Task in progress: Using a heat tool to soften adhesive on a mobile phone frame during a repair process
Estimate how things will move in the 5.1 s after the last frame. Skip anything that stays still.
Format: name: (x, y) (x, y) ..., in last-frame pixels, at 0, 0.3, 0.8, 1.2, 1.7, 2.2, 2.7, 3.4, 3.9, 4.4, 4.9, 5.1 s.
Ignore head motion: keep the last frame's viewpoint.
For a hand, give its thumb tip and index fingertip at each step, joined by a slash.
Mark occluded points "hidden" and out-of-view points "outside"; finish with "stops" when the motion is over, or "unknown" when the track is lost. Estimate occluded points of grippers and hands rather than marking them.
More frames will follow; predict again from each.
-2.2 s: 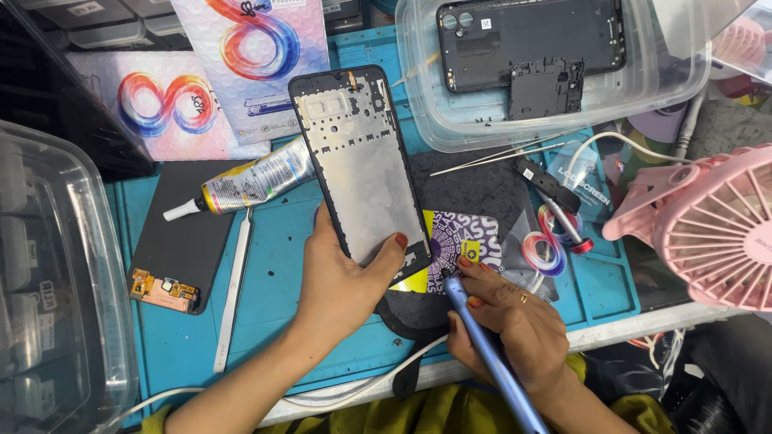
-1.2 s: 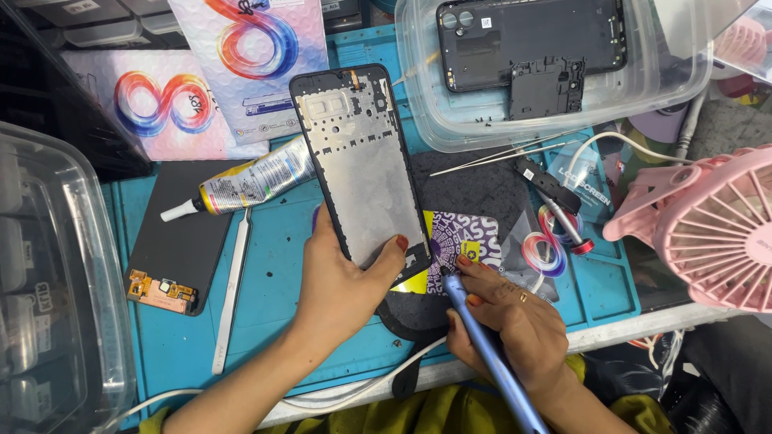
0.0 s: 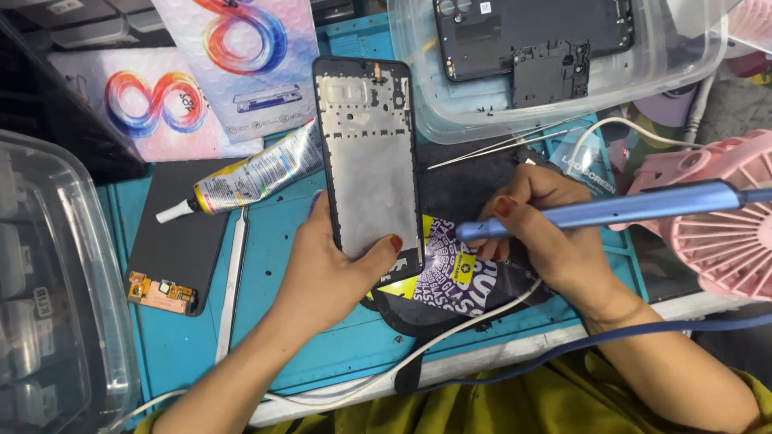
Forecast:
black phone frame with silver plate: (368, 169) (365, 169) (364, 170) (364, 171) (364, 171) (364, 172) (363, 173) (359, 179) stops

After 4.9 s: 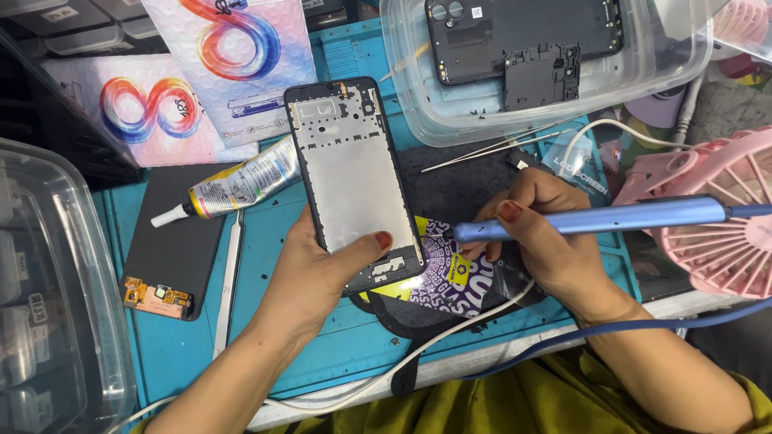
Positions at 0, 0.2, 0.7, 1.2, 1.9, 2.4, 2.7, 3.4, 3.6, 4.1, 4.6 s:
black phone frame with silver plate: (352, 184) (352, 185) (355, 185) (357, 185) (359, 186) (359, 182) (359, 168) (356, 165) stops
left hand: (386, 238)/(367, 198) (386, 238)/(367, 196) (387, 242)/(367, 198) (388, 244)/(368, 198) (392, 246)/(367, 196) (392, 243)/(367, 191) (396, 242)/(369, 202) (398, 245)/(378, 214) stops
right hand: (500, 205)/(519, 222) (502, 204)/(518, 224) (501, 204)/(518, 224) (498, 208)/(518, 227) (495, 210)/(518, 230) (494, 214)/(519, 233) (498, 206)/(517, 226) (504, 205)/(521, 227) (502, 211)/(523, 232) (503, 209)/(521, 231) (498, 217)/(521, 238)

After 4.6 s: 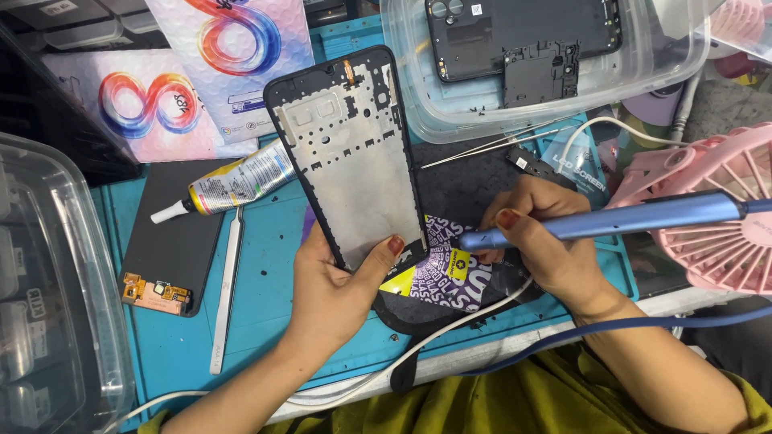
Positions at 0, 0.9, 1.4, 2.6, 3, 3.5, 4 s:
black phone frame with silver plate: (351, 163) (349, 161) (347, 160) (338, 164) (333, 174) (344, 201) (335, 276)
blue corded pen-shaped tool: (602, 223) (603, 222) (603, 223) (607, 225) (616, 247) (529, 287) (530, 300)
left hand: (397, 241)/(377, 210) (396, 240)/(376, 208) (394, 238)/(373, 204) (389, 233)/(368, 196) (383, 230)/(369, 199) (414, 269)/(416, 237) (424, 289)/(441, 223)
right hand: (499, 214)/(521, 235) (505, 207)/(521, 229) (500, 208)/(522, 230) (506, 210)/(524, 230) (569, 211)/(531, 175) (447, 262)/(454, 217) (471, 250)/(459, 232)

